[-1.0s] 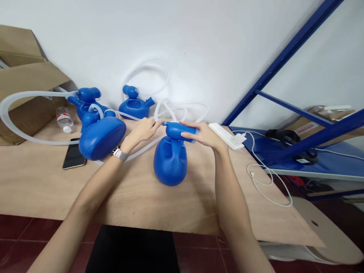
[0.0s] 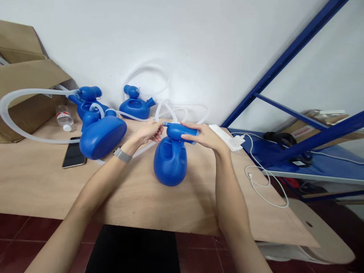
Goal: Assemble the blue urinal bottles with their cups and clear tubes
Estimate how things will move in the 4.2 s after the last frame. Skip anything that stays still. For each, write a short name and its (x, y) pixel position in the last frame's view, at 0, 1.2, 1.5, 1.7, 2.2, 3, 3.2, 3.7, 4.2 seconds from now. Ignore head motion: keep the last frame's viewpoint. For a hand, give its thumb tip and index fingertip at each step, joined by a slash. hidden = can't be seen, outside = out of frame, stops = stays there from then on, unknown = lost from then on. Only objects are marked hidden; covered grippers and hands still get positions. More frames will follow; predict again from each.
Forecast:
blue urinal bottle: (170, 162) (173, 163) (174, 160) (174, 161) (178, 167) (179, 162) (181, 162) (186, 162) (187, 163)
blue cup with handle: (181, 133) (179, 133) (180, 132) (180, 133) (183, 137) (189, 134) (190, 135) (193, 135) (195, 134)
long clear tube: (170, 108) (171, 109) (171, 107) (173, 108) (170, 111) (169, 111) (170, 113) (168, 112) (206, 137)
translucent white cup lid: hidden hidden hidden hidden (199, 140) (207, 134) (208, 134) (213, 133) (212, 132)
left hand: (166, 125)/(162, 130) (163, 125)/(159, 131) (164, 123)/(158, 128) (164, 125)/(160, 130) (158, 122)/(153, 125) (179, 138)/(178, 129) (179, 138)/(171, 134) (164, 141)/(157, 136) (188, 155)/(180, 135)
right hand: (180, 136)/(179, 123) (177, 138)/(176, 124) (176, 138)/(177, 122) (177, 139)/(177, 123) (180, 142)/(178, 128) (188, 142)/(187, 127) (190, 142)/(187, 127) (194, 142)/(194, 125) (203, 138)/(204, 126)

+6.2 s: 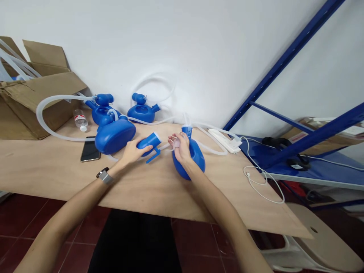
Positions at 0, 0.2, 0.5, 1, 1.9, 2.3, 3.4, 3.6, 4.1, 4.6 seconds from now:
blue urinal bottle: (191, 158) (191, 158) (191, 158) (191, 158) (191, 158) (198, 151) (210, 156) (209, 156) (205, 158) (206, 159)
blue cup with handle: (148, 143) (140, 138) (145, 142) (152, 145) (149, 139) (151, 142) (173, 139) stops
long clear tube: (205, 134) (205, 134) (205, 134) (205, 134) (205, 134) (205, 134) (185, 121) (179, 120) stops
translucent white cup lid: (176, 143) (181, 140) (162, 153) stops
white sealing ring: (158, 137) (151, 134) (157, 141) (163, 150) (168, 132) (158, 127) stops
white sealing ring: (187, 127) (187, 127) (187, 127) (187, 127) (187, 127) (189, 125) (184, 134) (183, 133) (189, 134) (180, 132)
left hand: (153, 147)/(149, 138) (146, 143)/(141, 136) (151, 152)/(149, 140) (153, 158)/(153, 148) (143, 148)/(144, 135) (144, 149)/(145, 141) (175, 117)/(173, 116) (170, 130)/(166, 117) (193, 137)/(182, 138) (181, 132)/(167, 137)
right hand: (175, 132)/(182, 135) (169, 140)/(174, 139) (156, 148)/(158, 146) (162, 150)/(167, 155) (170, 139)/(166, 136) (188, 136)/(193, 129) (189, 150)/(183, 136) (189, 150)/(183, 136) (188, 152)/(182, 138) (194, 156)/(183, 143)

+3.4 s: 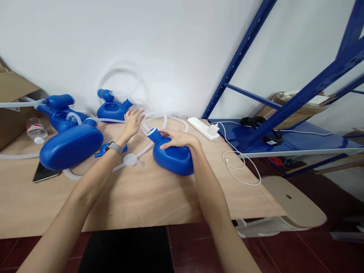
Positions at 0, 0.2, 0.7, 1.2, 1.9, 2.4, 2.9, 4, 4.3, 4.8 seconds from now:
blue urinal bottle: (172, 155) (172, 156) (173, 158) (175, 158) (187, 159) stops
blue cup with handle: (108, 149) (108, 149) (108, 149) (108, 149) (102, 155) (105, 154) (98, 157) (108, 154) (111, 155) (114, 149)
white sealing ring: (152, 132) (151, 132) (152, 133) (139, 133) (106, 148) (101, 147) (95, 153) (96, 152) (97, 155) (99, 154)
left hand: (143, 115)/(143, 114) (142, 129)/(137, 115) (159, 135)/(149, 137) (143, 132)/(129, 139) (111, 146)/(109, 152) (102, 140)/(106, 148) (93, 139)/(112, 141) (91, 141)/(111, 141) (91, 146)/(111, 139) (112, 148)/(114, 142)
right hand: (160, 149)/(154, 133) (160, 149)/(154, 133) (159, 151)/(154, 136) (164, 155)/(155, 142) (109, 149)/(118, 143) (121, 163)/(116, 142) (115, 162)/(108, 147) (114, 159)/(109, 147) (115, 159)/(110, 148) (125, 134)/(124, 131)

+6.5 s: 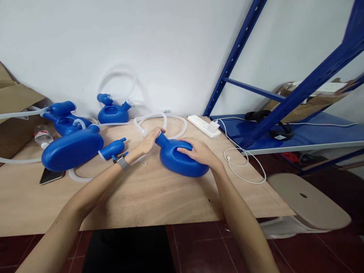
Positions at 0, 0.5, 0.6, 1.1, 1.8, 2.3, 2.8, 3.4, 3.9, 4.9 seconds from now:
blue cup with handle: (112, 149) (112, 149) (112, 149) (113, 150) (110, 155) (113, 165) (116, 168) (111, 168) (108, 168) (98, 158)
translucent white cup lid: hidden hidden hidden (128, 161) (133, 153) (137, 161) (136, 162) (130, 165) (128, 160) (125, 151)
white sealing ring: (101, 155) (101, 155) (101, 155) (114, 155) (133, 153) (140, 161) hidden hidden hidden hidden
left hand: (159, 128)/(165, 133) (158, 134)/(168, 131) (155, 138)/(159, 129) (118, 154)/(113, 136) (113, 154)/(104, 152) (123, 175)/(124, 155) (124, 177)/(124, 161) (128, 175)/(125, 158) (127, 176)/(125, 159) (120, 161)/(114, 146)
right hand: (177, 148)/(175, 141) (177, 150)/(175, 143) (178, 150)/(176, 143) (126, 169)/(126, 156) (129, 160)/(134, 146) (134, 165)/(135, 146) (135, 159)/(131, 154) (132, 164)/(124, 158) (132, 163)/(125, 159) (142, 150)/(138, 139)

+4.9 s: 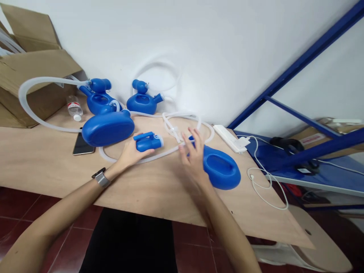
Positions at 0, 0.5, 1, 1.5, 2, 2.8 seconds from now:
blue cup with handle: (148, 143) (154, 141) (164, 142) stops
long clear tube: (183, 115) (183, 115) (191, 114) (199, 116) stops
left hand: (154, 150)/(147, 134) (143, 151)/(148, 130) (186, 133)/(181, 125) (201, 129)/(196, 119) (204, 145)/(202, 129) (207, 144)/(203, 133)
right hand: (182, 146)/(180, 133) (205, 154)/(207, 145) (204, 155)/(209, 144) (204, 154)/(209, 144) (206, 158)/(205, 145) (212, 146)/(207, 149)

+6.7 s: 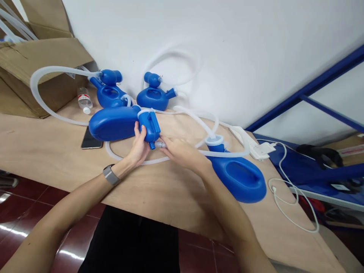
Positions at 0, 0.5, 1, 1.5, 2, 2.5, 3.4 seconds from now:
blue cup with handle: (150, 126) (147, 122) (149, 123) (151, 126) (156, 132) (155, 136) (149, 126)
long clear tube: (213, 153) (229, 153) (233, 153) (234, 151) (235, 152) (231, 152) (221, 140)
translucent white cup lid: (146, 111) (132, 114) (134, 116) (133, 123) (136, 133) (135, 138) (129, 129)
left hand: (145, 122)/(141, 117) (150, 131)/(131, 117) (152, 133)/(131, 108) (151, 139)/(137, 114) (160, 144)/(138, 128) (161, 146)/(138, 127) (151, 132)/(135, 124)
right hand: (164, 149)/(158, 139) (174, 145)/(173, 148) (175, 139)/(170, 138) (180, 135)/(175, 133) (183, 136)/(176, 131) (177, 137)/(171, 134) (178, 127)/(169, 134)

